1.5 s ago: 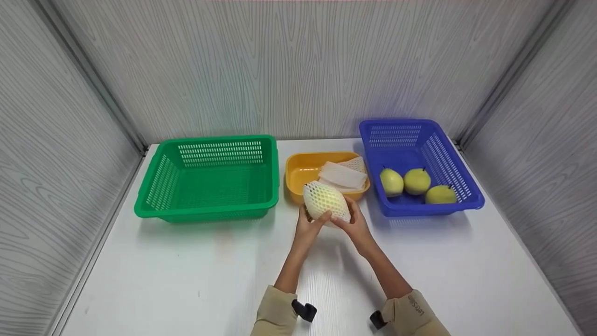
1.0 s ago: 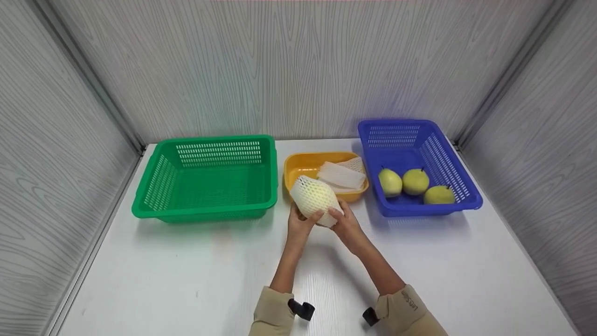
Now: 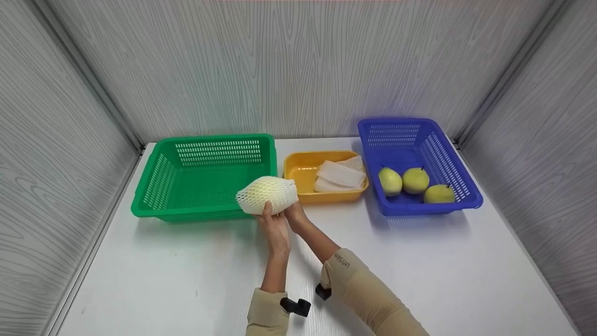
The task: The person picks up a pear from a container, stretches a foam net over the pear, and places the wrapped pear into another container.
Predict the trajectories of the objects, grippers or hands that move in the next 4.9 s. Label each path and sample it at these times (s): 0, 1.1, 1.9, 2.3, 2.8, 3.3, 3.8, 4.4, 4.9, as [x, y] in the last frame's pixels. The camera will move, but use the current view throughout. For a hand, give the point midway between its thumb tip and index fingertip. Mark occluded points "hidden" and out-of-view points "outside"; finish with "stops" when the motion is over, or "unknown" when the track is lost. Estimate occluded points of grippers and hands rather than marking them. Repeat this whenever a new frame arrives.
pear wrapped in white foam net: [267, 195] [253, 180] [257, 188] stops
left hand: [259, 190] [247, 175] [247, 180] [248, 180] [248, 180] [258, 165] [308, 180] [375, 193] [379, 191]

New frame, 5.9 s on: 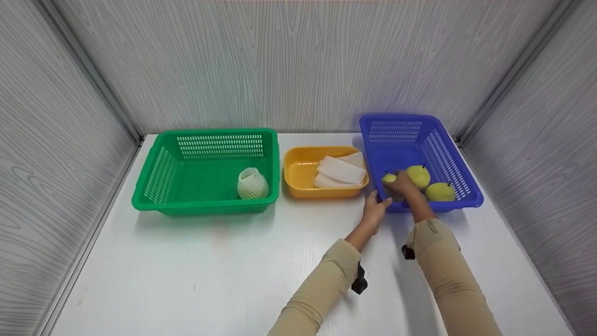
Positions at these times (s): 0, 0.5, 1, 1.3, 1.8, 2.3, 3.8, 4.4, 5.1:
yellow-green pear: [392, 184] [392, 183] [395, 180] [397, 177] [373, 186] [352, 196] [329, 219] [328, 230] [328, 231]
left hand: [379, 189] [381, 189] [380, 189] [375, 189] [358, 184] [342, 190] [325, 214] [325, 225] [320, 225]
right hand: [385, 174] [386, 175] [390, 167] [394, 164] [372, 170] [350, 181] [329, 212] [325, 225] [329, 224]

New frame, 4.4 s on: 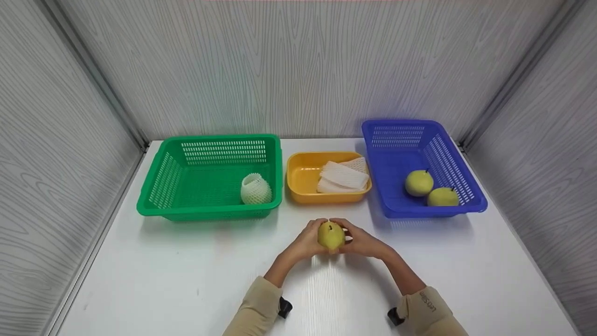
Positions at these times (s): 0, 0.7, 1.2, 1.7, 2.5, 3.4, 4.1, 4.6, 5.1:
left hand: [328, 230] [323, 230] [327, 231] [327, 231] [297, 194] [290, 185] [291, 184] [302, 196] [332, 203]
right hand: [328, 230] [332, 229] [333, 229] [334, 228] [347, 182] [351, 171] [347, 173] [347, 183] [344, 191]

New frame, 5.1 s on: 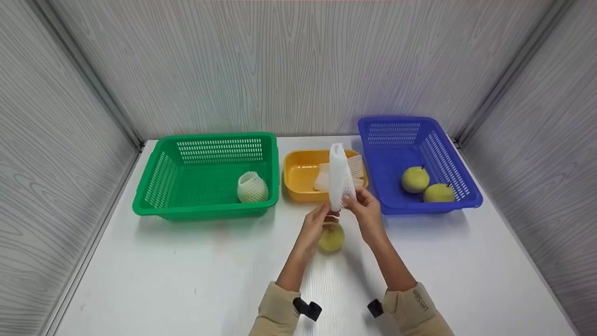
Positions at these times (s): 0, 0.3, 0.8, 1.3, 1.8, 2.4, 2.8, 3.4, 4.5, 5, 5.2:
white foam net sleeve: [340, 177] [346, 184] [351, 189] [345, 195] [340, 205] [333, 221] [332, 225] stops
left hand: [329, 201] [328, 203] [323, 202] [324, 202] [313, 202] [311, 215] [311, 220] [313, 218] [321, 224] stops
right hand: [340, 188] [340, 194] [343, 201] [350, 195] [348, 202] [344, 214] [342, 217] [341, 219] [332, 222] stops

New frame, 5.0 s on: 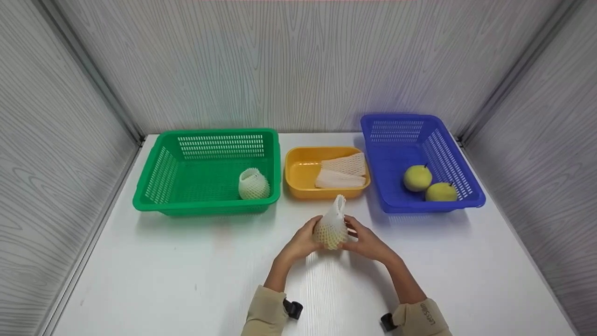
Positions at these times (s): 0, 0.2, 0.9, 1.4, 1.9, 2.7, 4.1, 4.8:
yellow-green pear: [330, 234] [330, 234] [330, 235] [331, 235] [331, 235] [331, 233] [329, 202] [328, 199]
white foam net sleeve: [332, 225] [332, 225] [331, 227] [331, 227] [332, 228] [331, 230] [329, 200] [328, 197]
left hand: [321, 225] [321, 224] [320, 226] [321, 223] [322, 224] [320, 228] [311, 200] [306, 194]
right hand: [335, 226] [335, 223] [334, 225] [334, 221] [334, 224] [335, 227] [343, 198] [345, 197]

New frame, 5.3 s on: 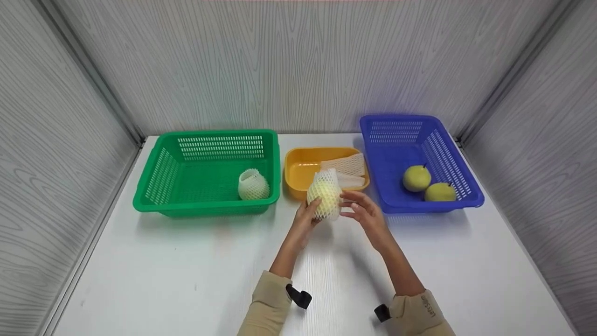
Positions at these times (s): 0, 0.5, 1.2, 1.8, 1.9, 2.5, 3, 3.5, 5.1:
yellow-green pear: [324, 197] [327, 191] [327, 192] [333, 200] [333, 200] [332, 199] [334, 197] [345, 198] [320, 196]
white foam net sleeve: [324, 195] [327, 189] [327, 189] [332, 197] [333, 197] [332, 197] [334, 194] [345, 195] [318, 195]
left hand: [314, 190] [317, 186] [308, 188] [324, 197] [326, 199] [324, 199] [317, 192] [326, 201] [313, 195]

